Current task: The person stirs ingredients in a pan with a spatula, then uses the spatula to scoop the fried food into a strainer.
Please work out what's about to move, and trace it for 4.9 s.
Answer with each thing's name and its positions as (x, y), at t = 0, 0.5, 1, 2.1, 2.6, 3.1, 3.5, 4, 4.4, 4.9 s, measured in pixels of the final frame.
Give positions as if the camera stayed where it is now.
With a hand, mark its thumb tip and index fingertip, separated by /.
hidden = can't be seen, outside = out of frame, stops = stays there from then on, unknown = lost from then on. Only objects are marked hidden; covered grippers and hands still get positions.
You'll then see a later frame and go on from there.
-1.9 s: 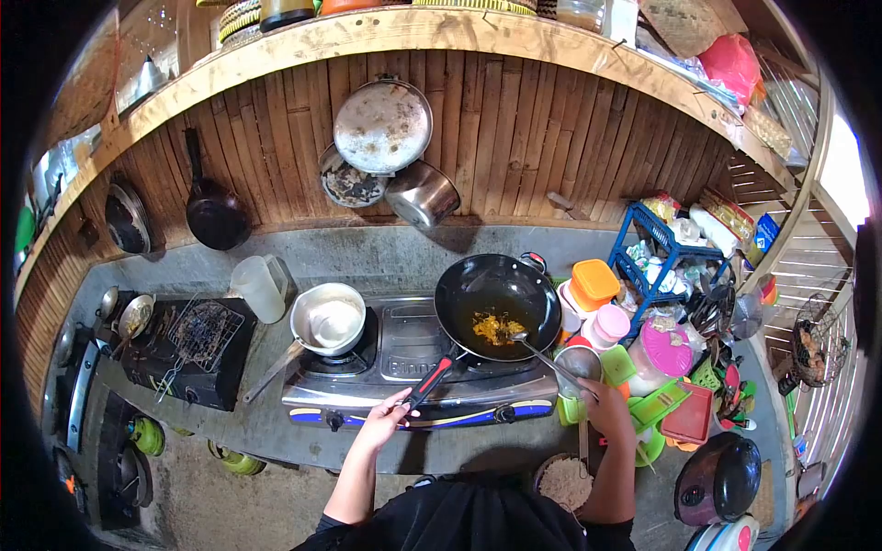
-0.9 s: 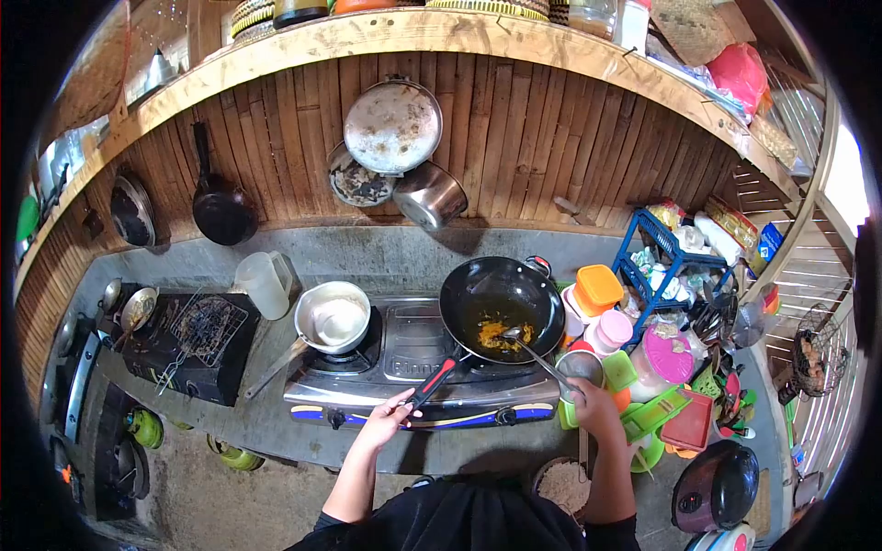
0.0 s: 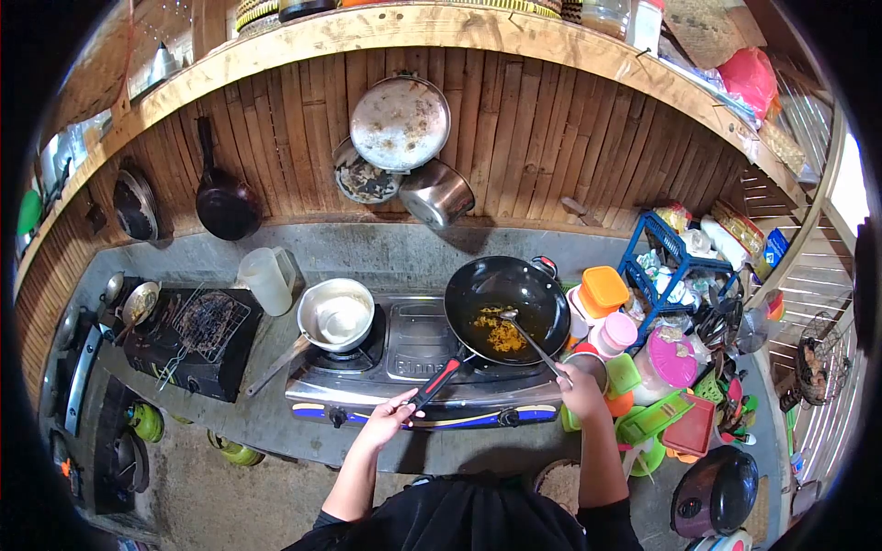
metal spatula: (531, 342) (551, 364) (547, 358) (537, 345) (557, 358) (559, 356) (553, 352) (530, 351) (533, 346) (565, 353)
right hand: (562, 380)/(560, 366) (600, 401)/(593, 390) (587, 394)/(584, 382) (573, 380)/(569, 367) (606, 381)/(602, 372) (609, 378)/(606, 363) (609, 373)/(606, 362) (589, 373)/(582, 371) (578, 370)/(572, 359) (618, 381)/(611, 369)

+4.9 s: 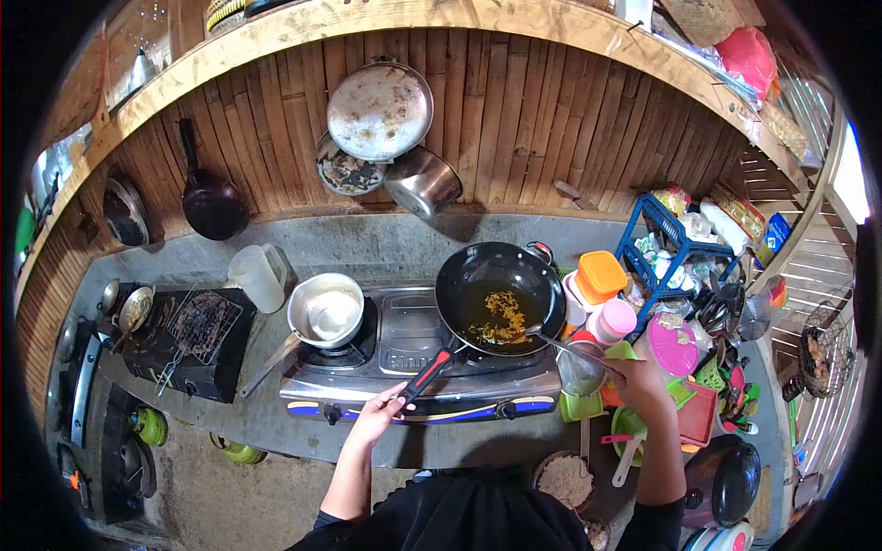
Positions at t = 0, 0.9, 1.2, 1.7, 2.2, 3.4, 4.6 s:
metal spatula: (560, 346) (505, 341) (515, 344) (506, 335) (539, 326) (547, 338) (564, 349)
left hand: (403, 400)/(407, 384) (398, 386)/(413, 392) (405, 388)/(426, 400) (486, 423)/(493, 428) (519, 417)/(510, 432) (532, 432)/(521, 426) (593, 437)/(603, 437)
right hand: (615, 375)/(608, 362) (542, 382)/(540, 369) (564, 383)/(563, 372) (543, 374)/(543, 363) (565, 366)/(565, 351) (557, 410)/(548, 396) (587, 426)/(576, 415)

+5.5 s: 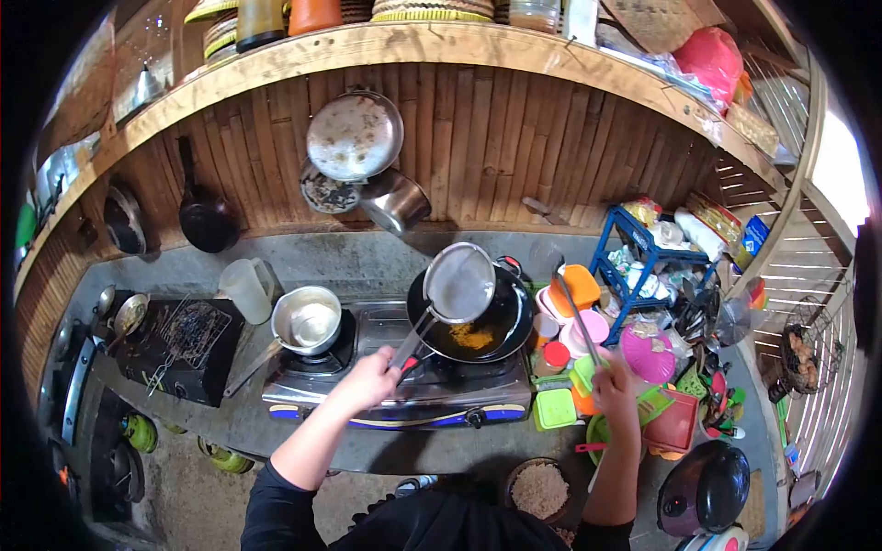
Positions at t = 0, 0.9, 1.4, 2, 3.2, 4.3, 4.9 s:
metal spatula: (576, 314) (525, 334) (503, 346) (484, 347) (520, 323) (514, 328) (483, 350)
metal mesh strainer: (455, 291) (454, 303) (446, 320) (433, 292) (434, 305) (434, 307) (434, 299)
left hand: (398, 371)/(398, 363) (407, 342)/(406, 338) (401, 359)/(400, 356) (387, 345)/(385, 341) (404, 352)/(410, 358) (398, 362)/(406, 362) (394, 356)/(397, 358)
right hand: (598, 373)/(597, 353) (566, 346)/(557, 350) (551, 349)/(552, 359) (533, 353)/(522, 354) (572, 342)/(563, 344) (546, 359)/(543, 350) (524, 372)/(518, 370)

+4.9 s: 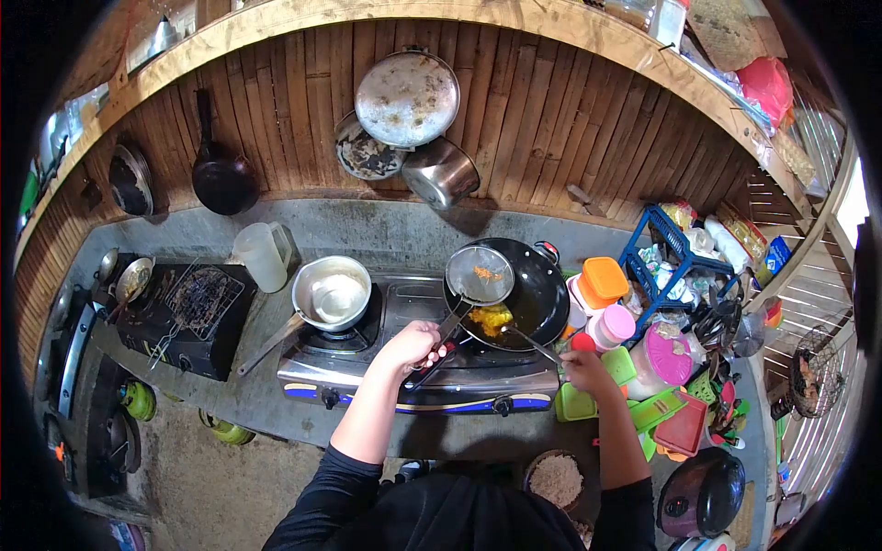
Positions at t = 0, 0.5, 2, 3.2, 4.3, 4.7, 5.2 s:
metal spatula: (526, 339) (519, 339) (553, 313) (567, 310) (532, 339) stops
metal mesh strainer: (477, 281) (472, 282) (501, 295) (477, 292) (476, 282) stops
left hand: (440, 342)/(444, 345) (435, 342)/(440, 344) (465, 355)/(472, 354) (443, 353)/(448, 353) (439, 345)/(448, 344) stops
right hand: (566, 365)/(558, 362) (572, 358)/(561, 355) (588, 358)/(588, 343) (597, 341)/(596, 332) (583, 355)/(576, 351) (582, 345)/(572, 345) (589, 336)/(580, 340)

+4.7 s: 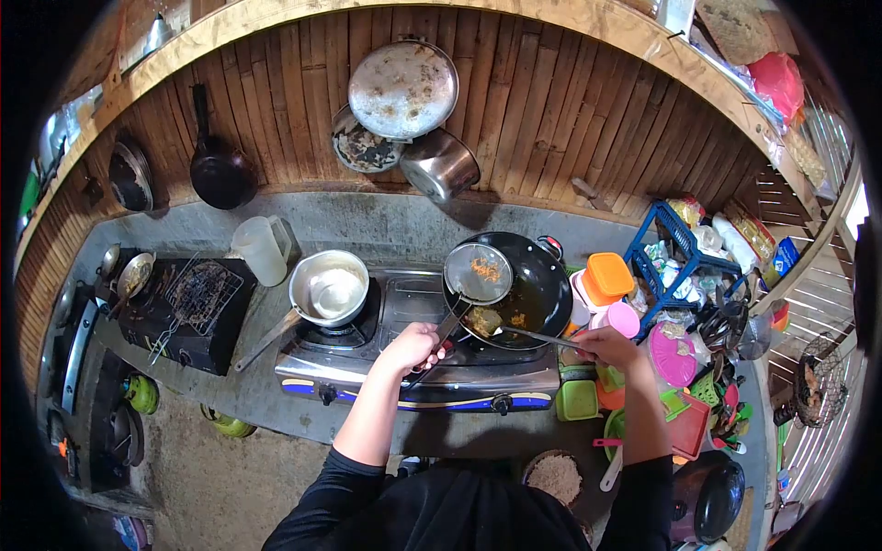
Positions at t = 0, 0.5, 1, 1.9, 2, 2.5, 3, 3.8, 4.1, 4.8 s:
metal spatula: (526, 333) (533, 334) (566, 331) (543, 321) (543, 323) (544, 326) (543, 328) (516, 336) (520, 329) (562, 302)
metal mesh strainer: (475, 280) (477, 275) (471, 275) (498, 291) (498, 293) (494, 294) (487, 290) (483, 262) (493, 256) (489, 252)
left hand: (438, 344)/(447, 342) (437, 339)/(448, 339) (441, 337)/(450, 338) (460, 353)/(467, 351) (460, 354)/(466, 353) (456, 355)/(463, 356) (449, 353)/(455, 353) (431, 329)/(440, 329) (437, 319)/(448, 321) (437, 311)/(447, 313)
right hand: (584, 346)/(574, 345) (591, 337)/(582, 341) (627, 342)/(618, 342) (585, 373)/(585, 358) (584, 375)/(584, 360) (589, 379)/(590, 363) (586, 379)/(585, 363) (559, 372)/(556, 362) (560, 364)/(557, 356) (594, 337)/(594, 328)

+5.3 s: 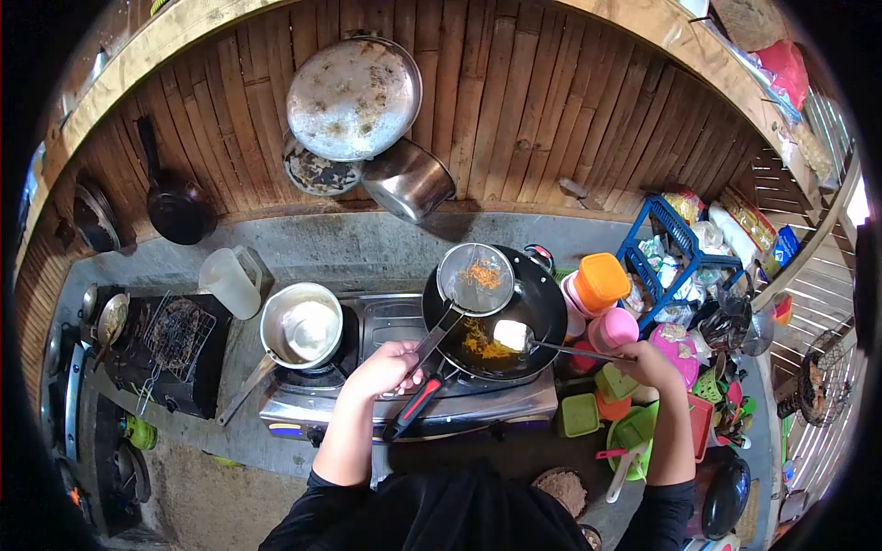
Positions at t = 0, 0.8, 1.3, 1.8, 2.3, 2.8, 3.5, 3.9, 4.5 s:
metal spatula: (560, 349) (536, 353) (511, 336) (513, 320) (513, 320) (561, 318) (550, 337) (550, 341) (541, 357)
metal mesh strainer: (471, 287) (467, 284) (464, 281) (455, 274) (451, 279) (451, 281) (476, 314) (475, 318) (471, 323)
left hand: (417, 360)/(432, 356) (412, 358)/(427, 351) (409, 356)/(423, 353) (401, 349)/(415, 349) (397, 356)/(409, 356) (401, 354)/(411, 357) (425, 384)/(435, 385) (427, 387)/(434, 391) (425, 392)/(433, 393)
right hand: (618, 365)/(611, 356) (598, 356)/(592, 350) (563, 354)/(558, 351) (559, 345)/(554, 341) (557, 343)/(551, 337) (608, 356)/(603, 350) (603, 387)/(599, 375) (604, 396)/(603, 384) (606, 407)/(605, 394)

